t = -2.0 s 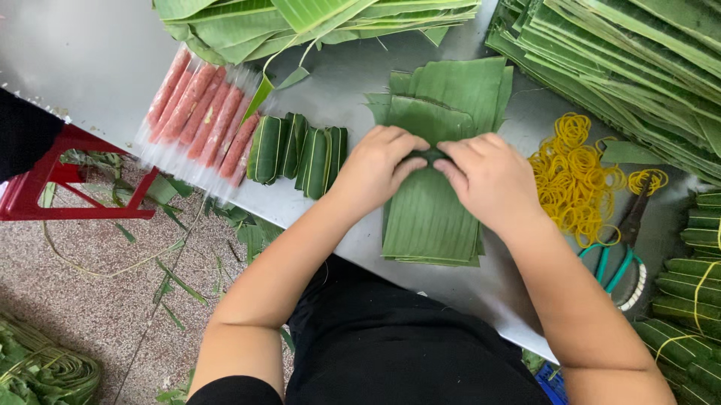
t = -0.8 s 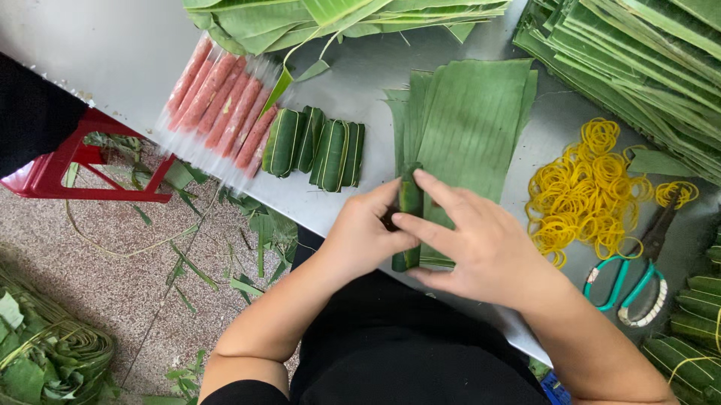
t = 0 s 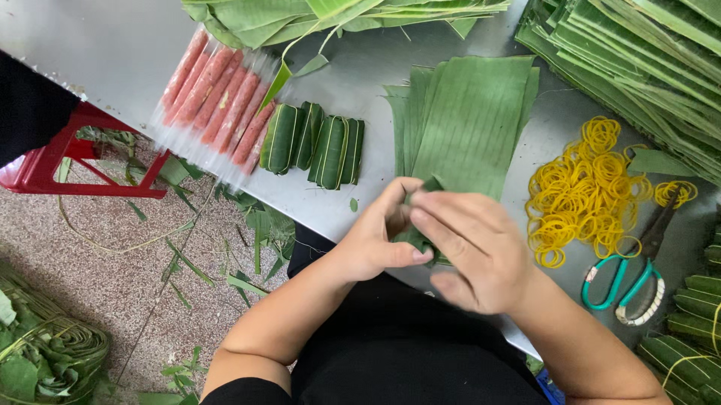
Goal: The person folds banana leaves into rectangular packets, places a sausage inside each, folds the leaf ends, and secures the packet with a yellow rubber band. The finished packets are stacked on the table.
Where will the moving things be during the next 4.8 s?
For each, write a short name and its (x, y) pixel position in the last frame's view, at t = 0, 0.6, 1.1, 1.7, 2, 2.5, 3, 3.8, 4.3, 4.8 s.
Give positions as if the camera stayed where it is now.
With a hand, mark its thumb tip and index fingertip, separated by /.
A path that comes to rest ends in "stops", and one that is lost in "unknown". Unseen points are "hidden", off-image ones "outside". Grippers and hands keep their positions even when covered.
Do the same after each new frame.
rolled banana leaf packet: (426, 225) (428, 218) (450, 244) (451, 235) (443, 240) (444, 237) (415, 195) (414, 251) (429, 224) (348, 223)
yellow rubber band: hidden hidden hidden hidden hidden (455, 226) (417, 210) (444, 204) (446, 235) (355, 223)
left hand: (425, 262)/(432, 193) (428, 267)/(434, 193) (425, 270)/(453, 218) (450, 272)/(438, 195) (445, 285)/(423, 191) (427, 291)/(443, 188) (421, 243)/(401, 159) (419, 255)/(387, 235) (444, 267)/(424, 169) (354, 268)/(348, 168)
right hand: (424, 265)/(418, 218) (438, 259)/(443, 214) (464, 225)/(454, 218) (506, 190)/(493, 184) (575, 170)/(580, 167) (497, 214)/(501, 206) (448, 277)/(445, 269) (456, 214)/(443, 172) (445, 262)/(426, 206) (398, 176)/(389, 180)

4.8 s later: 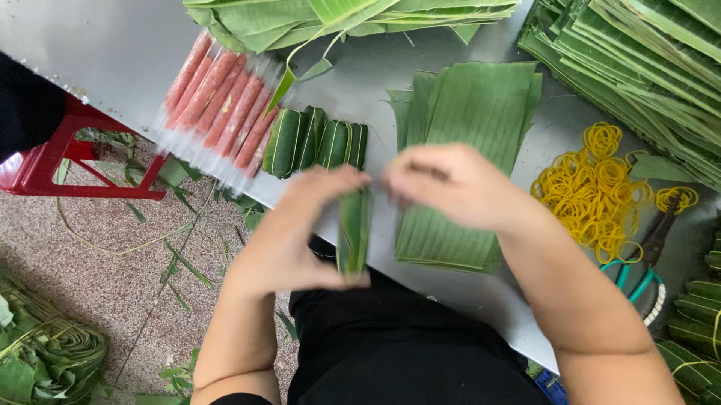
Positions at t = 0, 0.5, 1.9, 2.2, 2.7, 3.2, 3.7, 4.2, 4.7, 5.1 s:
rolled banana leaf packet: (353, 231) (312, 154) stops
torn banana leaf strips: hidden hidden (82, 238) (199, 118) (347, 168) (437, 203) (429, 230) (423, 288) (496, 152) (462, 173)
large bright green banana leaf: (338, 10) (342, 9) hidden (445, 9) (408, 27) stops
left hand: (360, 276)/(355, 176) (315, 184)/(288, 130) (15, 242)/(10, 212) (286, 178)/(282, 159) (332, 159)/(349, 162) (439, 254)/(448, 224) (394, 187)/(433, 195) (440, 274)/(440, 268) (325, 175)/(325, 152) (254, 116)/(240, 107)
right hand: (404, 184)/(395, 187) (387, 4)/(386, 28) outside (387, 30)/(358, 55) (471, 195)/(437, 174) (430, 228)/(460, 188) (437, 286)/(413, 252) (439, 236)/(461, 232) (502, 201)/(498, 179) (441, 234)/(422, 207)

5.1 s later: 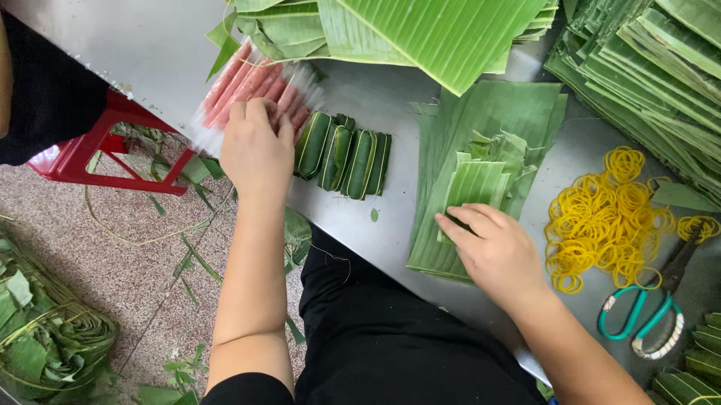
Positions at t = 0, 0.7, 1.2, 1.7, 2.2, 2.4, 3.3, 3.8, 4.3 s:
torn banana leaf strips: (482, 186) (482, 194) (482, 194) (483, 192) (484, 196) (488, 194) (450, 216) (470, 198) (464, 191)
plastic-wrapped pink sausage: (282, 113) (458, 216) (460, 225) (471, 222) hidden hidden (419, 224) hidden hidden
rectangular banana leaf sheet: (501, 124) (501, 124) (501, 124) (501, 124) (501, 124) (501, 124) (501, 124) (495, 229) (490, 228)
left hand: (283, 115)/(270, 105) (429, 202)/(447, 205) (434, 225)/(426, 224) (459, 235)/(465, 214) (462, 223)/(462, 205) (463, 211)/(469, 188) (397, 282)/(420, 269) (448, 222)/(450, 212) (447, 232)/(451, 213)
right hand: (456, 244)/(440, 217) (493, 233)/(480, 240) (484, 235)/(497, 242) (478, 242)/(478, 219) (479, 231)/(487, 210) (487, 227)/(495, 202) (454, 251)/(455, 225) (476, 238)/(485, 219) (463, 237)/(464, 212)

